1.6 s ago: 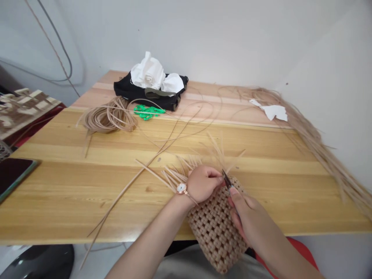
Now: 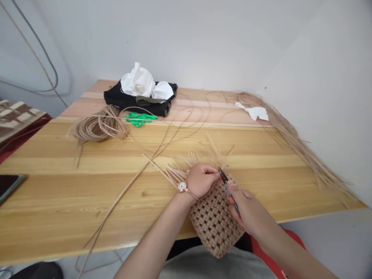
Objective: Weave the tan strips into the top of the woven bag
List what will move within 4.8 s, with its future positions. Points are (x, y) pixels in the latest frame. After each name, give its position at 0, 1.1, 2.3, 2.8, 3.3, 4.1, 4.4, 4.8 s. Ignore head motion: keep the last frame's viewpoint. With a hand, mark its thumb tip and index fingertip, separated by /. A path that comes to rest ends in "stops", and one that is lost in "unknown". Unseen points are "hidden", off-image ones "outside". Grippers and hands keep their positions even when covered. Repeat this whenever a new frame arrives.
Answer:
blue thread snips: (230, 192) (240, 200) (237, 200) (235, 197) (235, 197) (234, 192) (228, 185) (228, 185)
left hand: (219, 174)/(221, 181) (220, 175)/(223, 181) (220, 176)/(223, 182) (220, 176)/(223, 182) (219, 176)/(222, 182) (216, 174)/(215, 174) (243, 194)/(235, 202) (244, 190)/(237, 204)
right hand: (227, 182)/(232, 207) (235, 184)/(228, 200) (231, 185)/(229, 205) (228, 186)/(234, 206) (227, 185)/(236, 210) (227, 186)/(241, 210) (224, 184)/(216, 198) (223, 185)/(212, 193)

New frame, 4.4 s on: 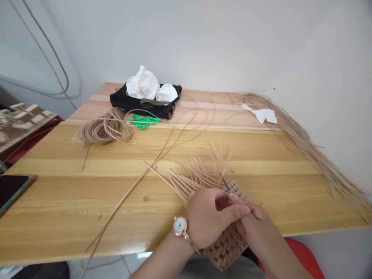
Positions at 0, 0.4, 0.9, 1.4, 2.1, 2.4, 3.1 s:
blue thread snips: (232, 195) (232, 195) (232, 194) (228, 192) (224, 192) (221, 187) (222, 187)
left hand: (248, 207)/(240, 214) (250, 204)/(242, 216) (248, 199)/(237, 216) (246, 198)/(239, 210) (248, 206)/(239, 208) (238, 196)/(232, 202) (239, 195)/(234, 201)
right hand: (227, 194)/(219, 208) (227, 195)/(215, 202) (223, 192)/(215, 199) (223, 188)/(213, 199) (221, 191)/(209, 196) (218, 187)/(207, 195) (219, 187)/(205, 194)

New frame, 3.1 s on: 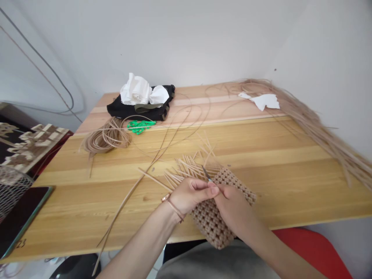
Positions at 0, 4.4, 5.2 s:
tan woven bag with loose strip ends: (214, 215) (211, 197) (215, 211)
blue thread snips: (211, 183) (249, 159) (249, 159)
left hand: (223, 190)/(224, 195) (191, 219)/(186, 198) unknown
right hand: (209, 183)/(198, 190) (235, 181)/(230, 173) (224, 182)/(216, 180)

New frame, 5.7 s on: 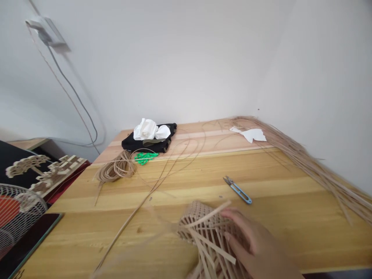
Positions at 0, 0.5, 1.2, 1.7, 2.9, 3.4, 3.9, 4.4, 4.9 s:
tan woven bag with loose strip ends: (210, 236) (210, 235) (212, 223) (209, 222) (210, 218) (208, 226) (204, 230) (204, 233) (206, 235)
right hand: (230, 231)/(219, 215) (235, 241)/(219, 224) (229, 236)/(216, 221) (226, 245)/(207, 219) (224, 226)/(213, 212) unknown

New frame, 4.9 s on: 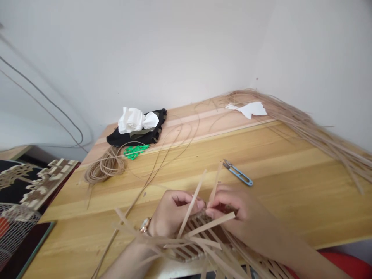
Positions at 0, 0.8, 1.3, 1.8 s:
left hand: (209, 207)/(204, 216) (212, 211)/(206, 207) (207, 211)/(203, 209) (205, 210)/(203, 209)
right hand: (211, 208)/(215, 220) (205, 196)/(202, 209) unknown

